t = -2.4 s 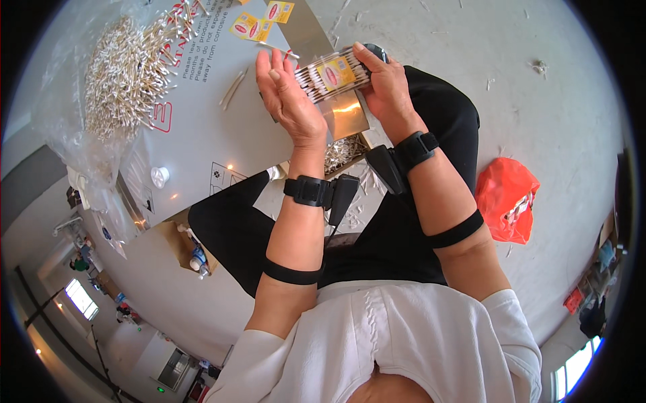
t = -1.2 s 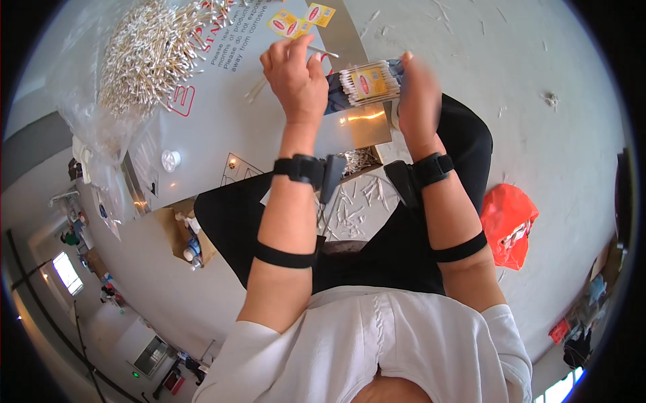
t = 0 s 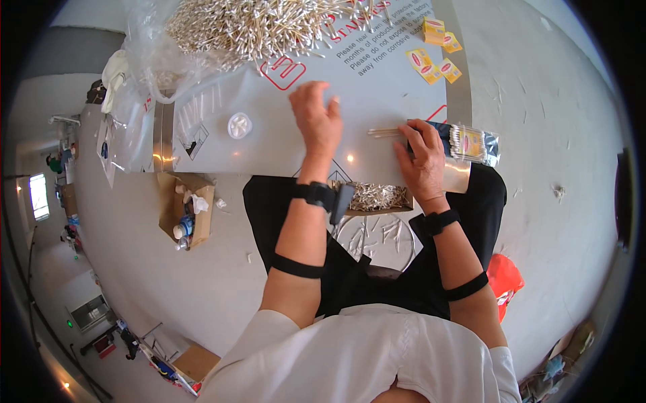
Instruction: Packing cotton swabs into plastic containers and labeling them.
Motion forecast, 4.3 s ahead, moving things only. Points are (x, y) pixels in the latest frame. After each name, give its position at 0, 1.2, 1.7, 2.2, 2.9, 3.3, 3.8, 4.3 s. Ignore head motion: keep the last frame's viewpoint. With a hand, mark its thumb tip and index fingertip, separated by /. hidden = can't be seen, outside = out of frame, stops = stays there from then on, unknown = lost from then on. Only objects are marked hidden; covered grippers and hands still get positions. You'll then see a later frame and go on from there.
bunch of wooden cotton swabs: hidden (330, 76) (347, 85) (343, 76) (367, 104) (381, 110) (387, 103) (392, 117)
left hand: (335, 100)/(327, 85) (333, 86)/(330, 80) (327, 91)/(335, 68) (325, 38)/(324, 31) (368, 124)/(366, 120) (365, 96)/(364, 89) (380, 93)/(377, 87) (384, 113)/(384, 108)

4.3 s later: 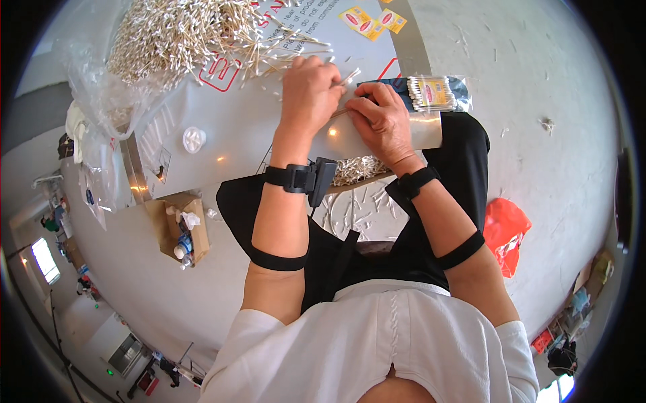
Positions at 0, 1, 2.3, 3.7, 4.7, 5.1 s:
bunch of wooden cotton swabs: (342, 86) (335, 95) (335, 95) (336, 98) (343, 101) (341, 105)
left hand: (334, 84)/(333, 78) (292, 95)/(286, 90) (301, 53)/(301, 49) (293, 94)/(273, 74) (292, 84)/(292, 62) (307, 99)/(287, 72)
right hand: (353, 112)/(353, 107) (355, 112)/(355, 107) (353, 111)/(353, 107) (384, 76)/(377, 58) (362, 58)/(351, 46) (396, 70)/(377, 59)

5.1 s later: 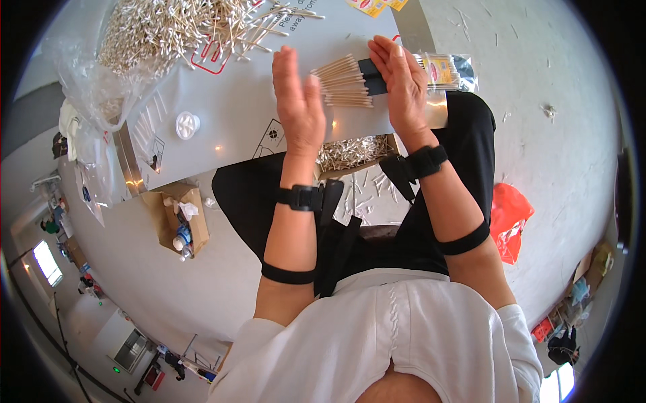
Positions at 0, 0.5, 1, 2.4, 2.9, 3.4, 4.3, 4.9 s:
left hand: (305, 76)/(283, 51) (355, 107)/(330, 61) (323, 74)/(291, 47) (369, 102)/(332, 58) stops
right hand: (399, 47)/(378, 37) (389, 78)/(381, 64) (381, 55)/(371, 38) (381, 113)/(377, 107) (376, 89)/(375, 87) (372, 88)/(368, 83) stops

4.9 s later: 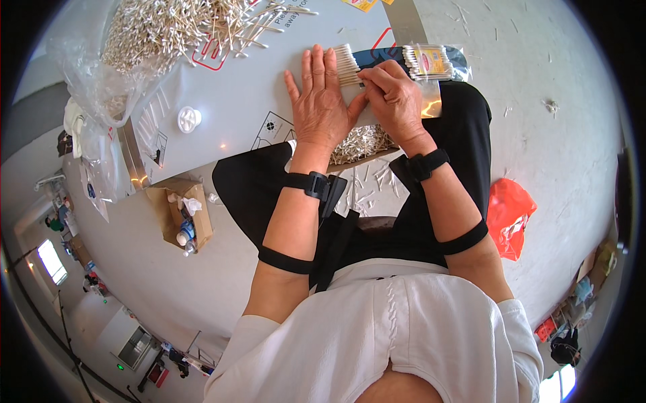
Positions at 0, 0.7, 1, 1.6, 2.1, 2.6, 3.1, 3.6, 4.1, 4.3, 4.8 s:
right hand: (366, 81)/(362, 76) (364, 81)/(362, 76) (364, 73)/(361, 68) (362, 68)/(358, 62) (360, 67)/(357, 59) (359, 67)/(357, 64) (359, 58)/(355, 52) (362, 46)/(354, 34) (367, 85)/(353, 55) (358, 72)/(358, 47) (377, 51)/(360, 39)

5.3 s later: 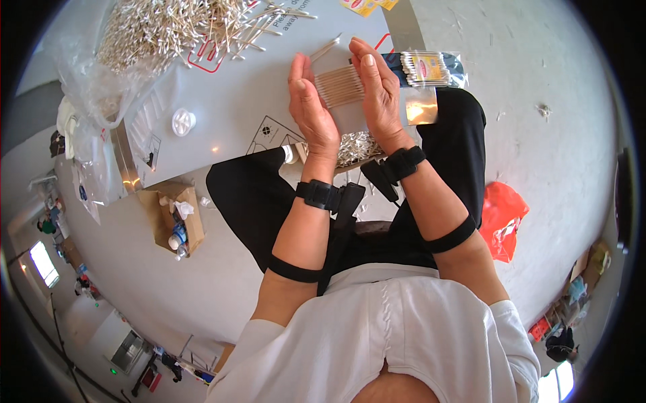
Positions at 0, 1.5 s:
bunch of wooden cotton swabs: (338, 87) (390, 71)
left hand: (297, 80)/(300, 57) (406, 99)/(385, 54)
right hand: (368, 56)/(353, 45) (411, 91)/(426, 50)

